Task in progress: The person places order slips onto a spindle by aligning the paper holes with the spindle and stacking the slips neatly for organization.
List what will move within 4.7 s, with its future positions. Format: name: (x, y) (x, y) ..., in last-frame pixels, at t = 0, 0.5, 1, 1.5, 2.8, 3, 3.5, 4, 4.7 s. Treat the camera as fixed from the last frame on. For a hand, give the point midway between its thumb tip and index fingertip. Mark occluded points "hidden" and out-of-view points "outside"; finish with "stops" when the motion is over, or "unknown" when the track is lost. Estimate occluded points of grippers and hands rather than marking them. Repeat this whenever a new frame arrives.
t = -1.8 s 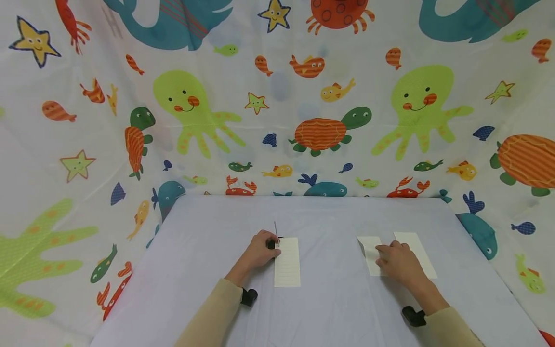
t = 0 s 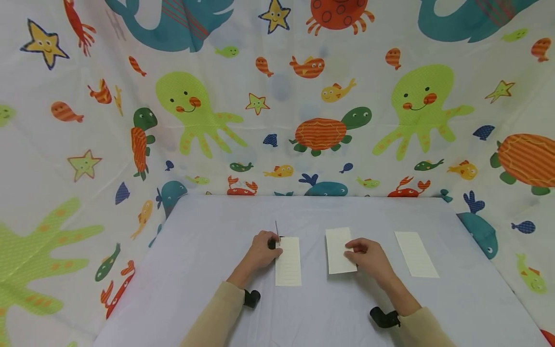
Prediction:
cream lined paper slip: (340, 251) (324, 250) (315, 247) (307, 243) (289, 235) stops
left hand: (275, 247) (272, 245) (271, 241) (267, 230) (271, 210) (271, 211) stops
right hand: (342, 251) (327, 251) (317, 248) (309, 245) (290, 236) (288, 237) stops

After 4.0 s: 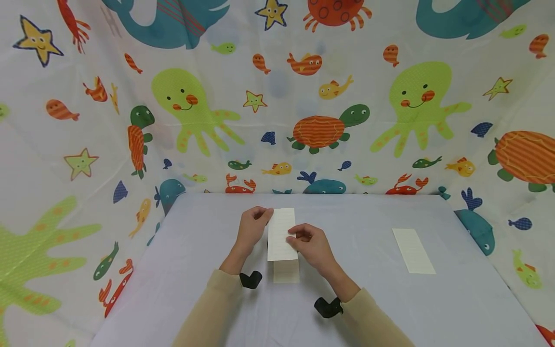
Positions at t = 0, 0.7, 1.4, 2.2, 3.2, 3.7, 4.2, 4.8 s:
cream lined paper slip: (282, 234) (284, 235) (285, 235) (285, 239) (286, 247) (285, 252) (287, 258) (287, 260)
left hand: (267, 212) (270, 213) (270, 212) (271, 216) (270, 227) (271, 232) (272, 237) (272, 240)
right hand: (284, 236) (285, 238) (286, 238) (287, 243) (287, 252) (289, 260) (291, 266) (293, 270)

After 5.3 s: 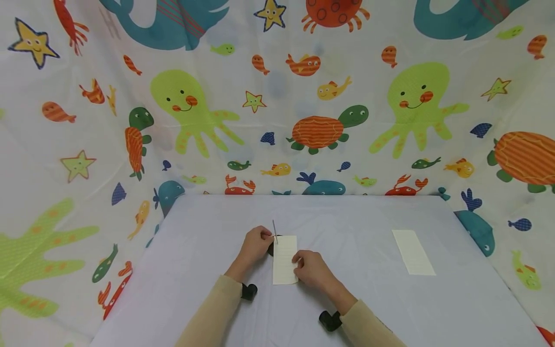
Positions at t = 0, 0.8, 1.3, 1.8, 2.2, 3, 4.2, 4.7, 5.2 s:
left hand: (267, 238) (273, 247) stops
right hand: (290, 269) (291, 270) (298, 273) (313, 272) (328, 270) (366, 256) (409, 249) stops

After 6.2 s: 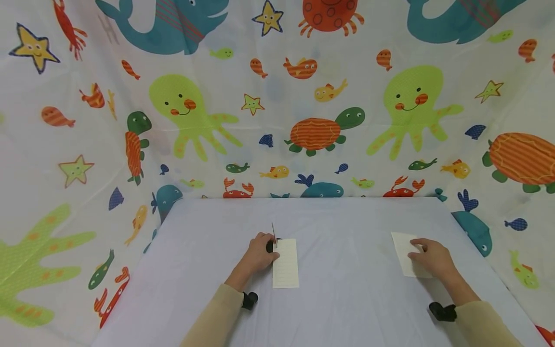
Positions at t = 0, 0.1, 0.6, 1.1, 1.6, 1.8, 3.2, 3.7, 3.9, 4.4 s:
cream lined paper slip: (410, 254) (410, 254) (406, 252) (394, 252) (378, 250) (373, 250) (334, 247) (322, 245) (318, 243) (309, 242)
right hand: (408, 249) (408, 248) (406, 246) (393, 246) (377, 247) (373, 247) (333, 242) (321, 242) (317, 241) (307, 241)

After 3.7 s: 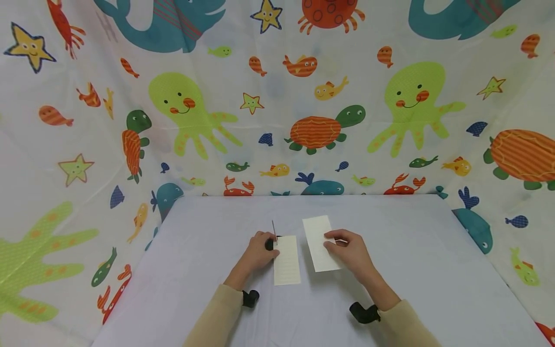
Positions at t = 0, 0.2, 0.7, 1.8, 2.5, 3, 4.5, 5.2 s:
cream lined paper slip: (322, 243) (318, 241) (308, 240) (287, 236) (284, 235) (285, 231) (286, 237) (287, 236)
left hand: (272, 248) (272, 248) (269, 245) (264, 217) stops
right hand: (322, 240) (318, 239) (307, 239) (286, 234) (282, 233) (283, 230) (284, 236) (284, 236)

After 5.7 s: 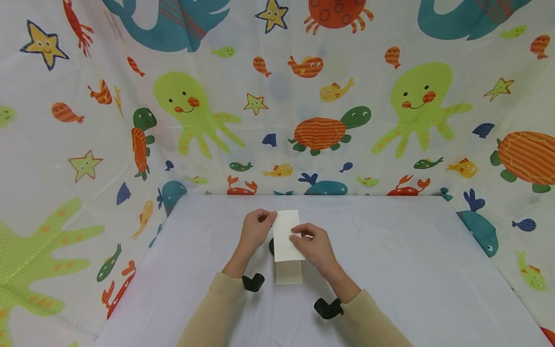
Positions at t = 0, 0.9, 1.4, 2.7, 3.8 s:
cream lined paper slip: (288, 235) (287, 235) (287, 234) (288, 252) (288, 259)
left hand: (270, 216) (271, 216) (271, 215) (272, 232) (273, 239)
right hand: (286, 234) (285, 234) (285, 234) (288, 256) (291, 267)

